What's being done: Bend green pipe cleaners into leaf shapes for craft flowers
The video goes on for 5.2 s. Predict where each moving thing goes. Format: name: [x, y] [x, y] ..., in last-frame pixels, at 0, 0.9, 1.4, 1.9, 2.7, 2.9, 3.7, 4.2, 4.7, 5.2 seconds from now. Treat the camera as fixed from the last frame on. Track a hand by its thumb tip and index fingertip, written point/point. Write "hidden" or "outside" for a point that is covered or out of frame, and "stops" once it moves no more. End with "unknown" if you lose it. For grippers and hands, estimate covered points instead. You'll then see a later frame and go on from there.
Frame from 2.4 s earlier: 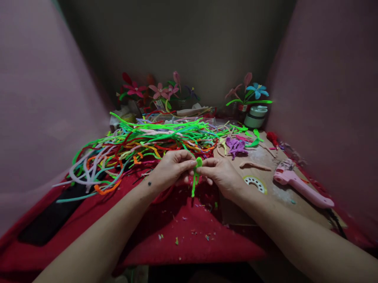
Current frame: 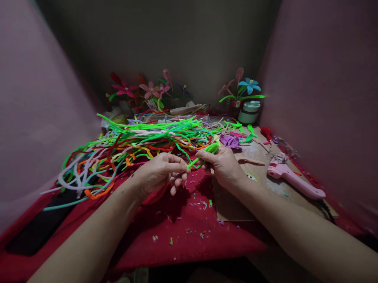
green pipe cleaner leaf: [204, 153] [215, 145] [205, 155] [203, 157] [194, 161] [193, 162] [193, 166] [196, 162] [195, 164] [193, 160]
left hand: [189, 170]/[187, 173] [183, 168]/[180, 173] [192, 165]/[197, 159] [191, 170]/[200, 168] [189, 168]/[190, 168] [187, 171]/[191, 173] [186, 177]/[186, 180] [190, 175]/[197, 173] [189, 179]/[196, 178] [195, 170]/[192, 164]
right hand: [197, 152]/[201, 157] [205, 147]/[207, 150] [198, 155]/[200, 157] [194, 162]/[195, 162] [190, 169]/[190, 168] [191, 170]/[192, 170] [197, 176]/[195, 179] [191, 170]/[194, 175] [191, 174]/[195, 178] [193, 162]/[194, 162]

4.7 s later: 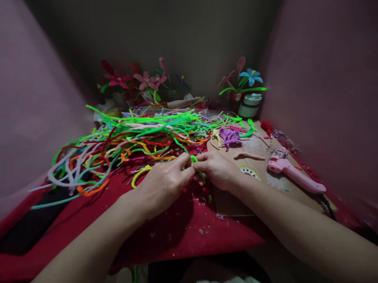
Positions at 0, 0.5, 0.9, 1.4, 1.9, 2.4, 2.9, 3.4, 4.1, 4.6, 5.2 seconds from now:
green pipe cleaner leaf: [194, 160] [191, 155] [192, 154] [193, 158] [193, 160] [194, 153] [198, 158] [187, 147] stops
left hand: [187, 175]/[194, 174] [194, 165]/[190, 159] [194, 168]/[191, 171] [192, 175]/[184, 176] [193, 165]/[194, 167] [193, 159]/[189, 163] [197, 168]/[193, 172] [184, 154]/[183, 159] [191, 160]/[187, 165] [190, 159]/[186, 163] [187, 158]/[187, 161]
right hand: [190, 170]/[193, 174] [191, 157]/[192, 157] [193, 157]/[197, 155] [194, 150]/[197, 154] [191, 153]/[195, 159] [191, 161]/[191, 158] [195, 169]/[194, 166] [188, 163]/[189, 166] [192, 154]/[196, 158] [192, 156]/[195, 160] [192, 153]/[192, 163]

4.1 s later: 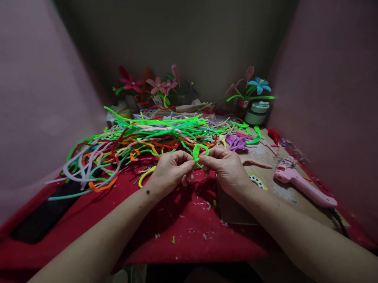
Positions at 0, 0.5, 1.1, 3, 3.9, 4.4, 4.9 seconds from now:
green pipe cleaner leaf: [197, 153] [197, 153] [196, 153] [204, 161] [194, 172] [192, 171] [193, 175]
left hand: [198, 163]/[195, 168] [197, 163]/[193, 166] [195, 161]/[194, 164] [202, 169]/[196, 169] [195, 159]/[197, 157] [195, 159]/[193, 166] [195, 164]/[193, 170]

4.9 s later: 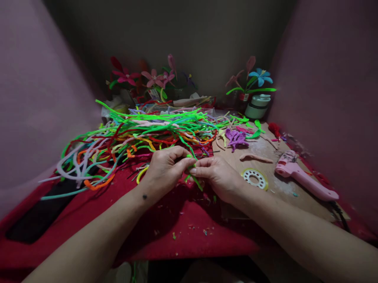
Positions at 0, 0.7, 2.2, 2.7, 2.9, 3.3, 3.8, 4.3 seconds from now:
green pipe cleaner leaf: [192, 171] [191, 172] [196, 156] stops
right hand: [189, 172]/[197, 177] [187, 172]/[193, 180] [192, 158]/[201, 168] [194, 158]/[198, 168] [195, 158]/[198, 166] [198, 164]/[198, 167] [200, 164]/[200, 166] [199, 162]/[201, 166]

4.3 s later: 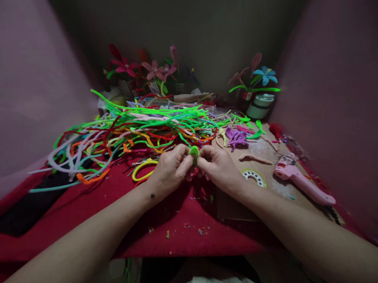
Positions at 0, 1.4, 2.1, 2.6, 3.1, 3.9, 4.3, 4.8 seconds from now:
green pipe cleaner leaf: [194, 154] [190, 164] [190, 166] [195, 159] [197, 155] [199, 150] [202, 149] [192, 157]
right hand: [198, 161]/[199, 165] [190, 167]/[199, 172] [190, 170]/[199, 174] [193, 163]/[202, 168] [194, 158]/[204, 166] [196, 157]/[203, 163] [199, 153]/[207, 160] [193, 160]/[195, 166]

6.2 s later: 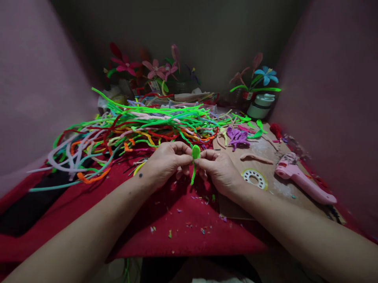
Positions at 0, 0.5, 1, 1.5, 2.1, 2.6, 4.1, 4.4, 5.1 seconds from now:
green pipe cleaner leaf: [196, 158] [193, 162] [194, 162] [194, 162] [196, 166] [195, 158] [199, 156] stops
left hand: [194, 161]/[194, 158] [195, 166]/[193, 165] [195, 166]/[194, 165] [198, 155]/[197, 158] [197, 151]/[196, 154] [194, 156]/[192, 161] [201, 162]/[195, 165] [200, 161]/[198, 155] [198, 157]/[198, 157]
right hand: [195, 162]/[200, 165] [192, 167]/[197, 166] [191, 169]/[195, 167] [191, 166]/[193, 171] [191, 167]/[196, 171] [198, 157]/[198, 163] [198, 153]/[202, 160] [197, 159]/[200, 159] [198, 155]/[200, 159]

